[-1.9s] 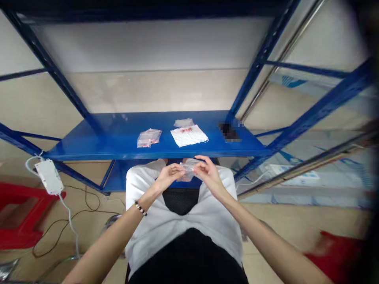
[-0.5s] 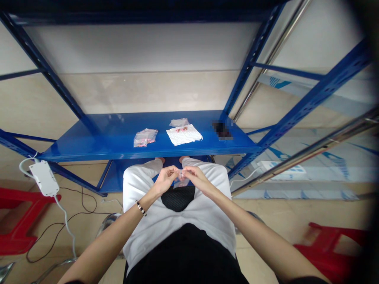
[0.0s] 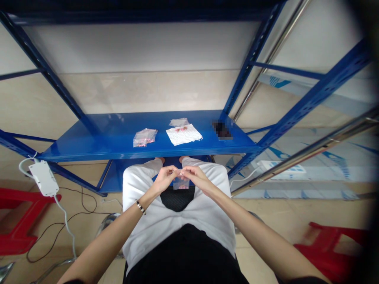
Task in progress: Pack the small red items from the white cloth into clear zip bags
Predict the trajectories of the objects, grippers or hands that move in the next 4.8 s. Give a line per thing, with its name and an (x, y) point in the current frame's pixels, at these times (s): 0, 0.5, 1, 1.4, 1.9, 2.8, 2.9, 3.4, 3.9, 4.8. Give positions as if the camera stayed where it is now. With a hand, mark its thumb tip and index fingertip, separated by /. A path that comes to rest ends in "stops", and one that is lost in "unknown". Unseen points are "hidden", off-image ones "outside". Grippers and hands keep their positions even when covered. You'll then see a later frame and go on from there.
clear zip bag: (181, 181) (182, 173) (177, 179) (182, 174) (186, 174) (141, 129) (145, 131) (145, 138) stops
clear zip bag: (179, 122) (179, 122) (179, 122) (179, 122) (179, 122) (179, 122) (179, 122) (179, 122) (179, 122) (183, 103)
left hand: (181, 170)/(181, 175) (177, 165)/(177, 173) (178, 168)/(178, 174) (180, 169)/(177, 174) (186, 182)/(186, 182) (146, 131)/(134, 122) (146, 130)/(133, 119) (151, 152)/(158, 153) (165, 179)/(168, 183) (171, 177)/(178, 177)
right hand: (181, 170)/(181, 176) (184, 166)/(183, 172) (183, 168)/(180, 178) (187, 165)/(183, 171) (186, 164)/(181, 167) (185, 168)/(182, 162) (185, 170)/(181, 164) (184, 176)/(177, 171) (192, 131)/(189, 126) (186, 105)/(185, 108)

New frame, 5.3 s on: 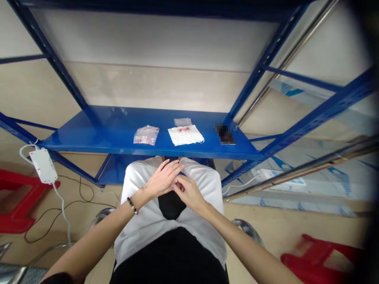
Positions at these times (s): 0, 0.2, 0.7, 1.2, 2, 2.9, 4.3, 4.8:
clear zip bag: (180, 156) (177, 178) (177, 177) (175, 178) (176, 174) (169, 176) (158, 166) (159, 173)
left hand: (178, 183)/(184, 166) (180, 184)/(182, 164) (179, 185)/(182, 168) (176, 182)/(179, 170) (173, 180)/(179, 168) (169, 177)/(174, 168) (170, 166)/(166, 168) (164, 158)/(166, 162)
right hand: (174, 186)/(173, 188) (177, 175)/(175, 176) (179, 176)/(176, 177) (176, 175)/(173, 177) (180, 177)/(177, 168) (175, 179)/(168, 179) (192, 139)/(188, 135) (179, 131)/(179, 132)

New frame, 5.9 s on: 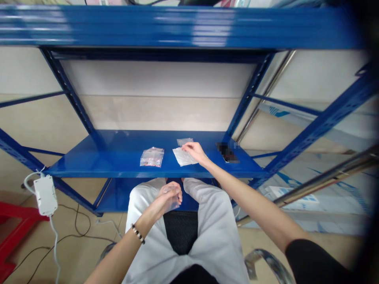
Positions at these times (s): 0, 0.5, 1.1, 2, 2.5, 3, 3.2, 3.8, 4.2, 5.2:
clear zip bag: (173, 200) (174, 200) (176, 202) (176, 202) (175, 202) (177, 210) (180, 214) (183, 220) (185, 214) (175, 201)
small red item: hidden hidden hidden hidden (187, 148) (195, 189) (191, 191) (186, 200) hidden hidden
left hand: (180, 188)/(180, 189) (178, 183)/(179, 185) (181, 186)/(181, 189) (182, 186)/(183, 190) (181, 188)/(183, 192) (188, 201)/(187, 201) (193, 208)/(193, 208) (195, 215)/(195, 212) (190, 202)/(191, 198) (185, 193)/(184, 194)
right hand: (182, 145)/(182, 149) (183, 148)/(183, 149) (183, 146)/(183, 149) (186, 149)/(186, 150) (187, 150)/(188, 151) (195, 192)/(195, 190) (192, 193)/(193, 192) (188, 203)/(185, 204) (195, 191)/(191, 188) (193, 147)/(192, 148)

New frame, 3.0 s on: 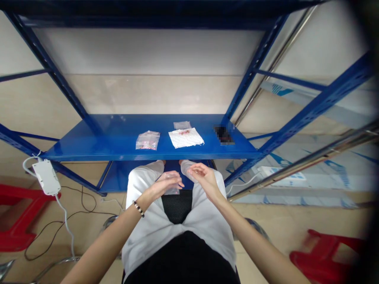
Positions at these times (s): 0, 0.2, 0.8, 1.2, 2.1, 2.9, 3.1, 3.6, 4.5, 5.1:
clear zip bag: (172, 188) (175, 191) (177, 196) (179, 191) (171, 180) (175, 199) (175, 196) (174, 196) (176, 193) (169, 182)
small red item: (189, 169) (185, 171) (180, 179) hidden hidden hidden hidden hidden hidden hidden
left hand: (182, 180)/(181, 180) (186, 186)/(187, 186) (188, 191)/(188, 190) (183, 181)/(185, 177) (180, 173)/(179, 174) (189, 195)/(188, 195) (187, 193)/(188, 191) (185, 188)/(187, 184) (187, 189)/(187, 190) (181, 173)/(181, 178)
right hand: (188, 171)/(189, 170) (186, 173)/(187, 172) (182, 181)/(179, 182) (189, 171)/(185, 169) (190, 130)/(189, 132) (181, 179)/(179, 179) (181, 180)/(179, 179) (181, 180)/(178, 181) (182, 179)/(177, 177) (192, 134)/(187, 133)

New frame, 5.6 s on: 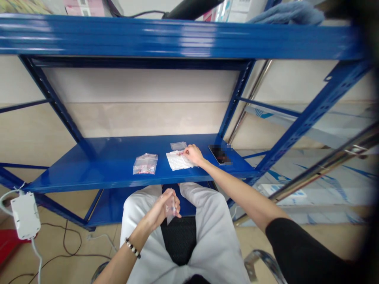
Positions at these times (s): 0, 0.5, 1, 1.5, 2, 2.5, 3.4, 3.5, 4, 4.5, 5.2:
clear zip bag: (171, 209) (172, 220) (175, 229) (178, 229) (174, 227) (173, 216) (175, 208) (171, 209) (162, 202) (171, 218) (175, 227)
small red item: hidden (189, 191) (180, 207) hidden hidden hidden hidden hidden hidden hidden hidden
small red item: hidden hidden hidden hidden hidden hidden hidden hidden hidden (181, 197) (178, 205)
left hand: (172, 189)/(176, 194) (182, 205)/(184, 209) (190, 219)/(188, 221) (190, 221)/(190, 222) (185, 210)/(186, 210) (180, 200)/(179, 198) (176, 195)/(178, 194) (170, 190)/(174, 191) (161, 186)/(164, 188) (177, 203)/(179, 203) (187, 216)/(187, 217)
right hand: (185, 152)/(185, 153) (189, 191)/(190, 191) (180, 210)/(180, 211) (179, 209)/(178, 213) (194, 174)/(190, 173) (182, 154)/(181, 154) (180, 153)/(182, 154) (180, 153)/(182, 153) (182, 151)/(181, 152) (182, 197)/(181, 196) (179, 206)/(178, 199)

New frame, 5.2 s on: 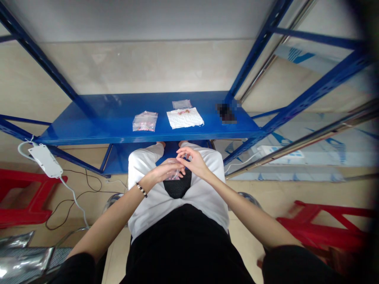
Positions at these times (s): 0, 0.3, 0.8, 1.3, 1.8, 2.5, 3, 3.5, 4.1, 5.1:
clear zip bag: (174, 174) (173, 174) (174, 172) (173, 170) (172, 163) (171, 169) (172, 173) (185, 153) (180, 152) (183, 155)
left hand: (184, 166)/(185, 167) (185, 169)/(184, 169) (184, 162)/(185, 163) (185, 160)/(186, 160) (185, 158)/(181, 157) (184, 162)/(184, 161) (186, 167)/(186, 168) (188, 167)/(188, 166) (188, 165)/(186, 166) (188, 161)/(186, 158)
right hand: (178, 158)/(177, 153) (177, 160)/(176, 160) (182, 152)/(178, 152) (197, 113)/(193, 110) (190, 110)/(191, 112) (178, 150)/(178, 150) (178, 159)/(178, 163) (189, 146)/(188, 151) (185, 149)/(187, 137) (187, 146)/(186, 150)

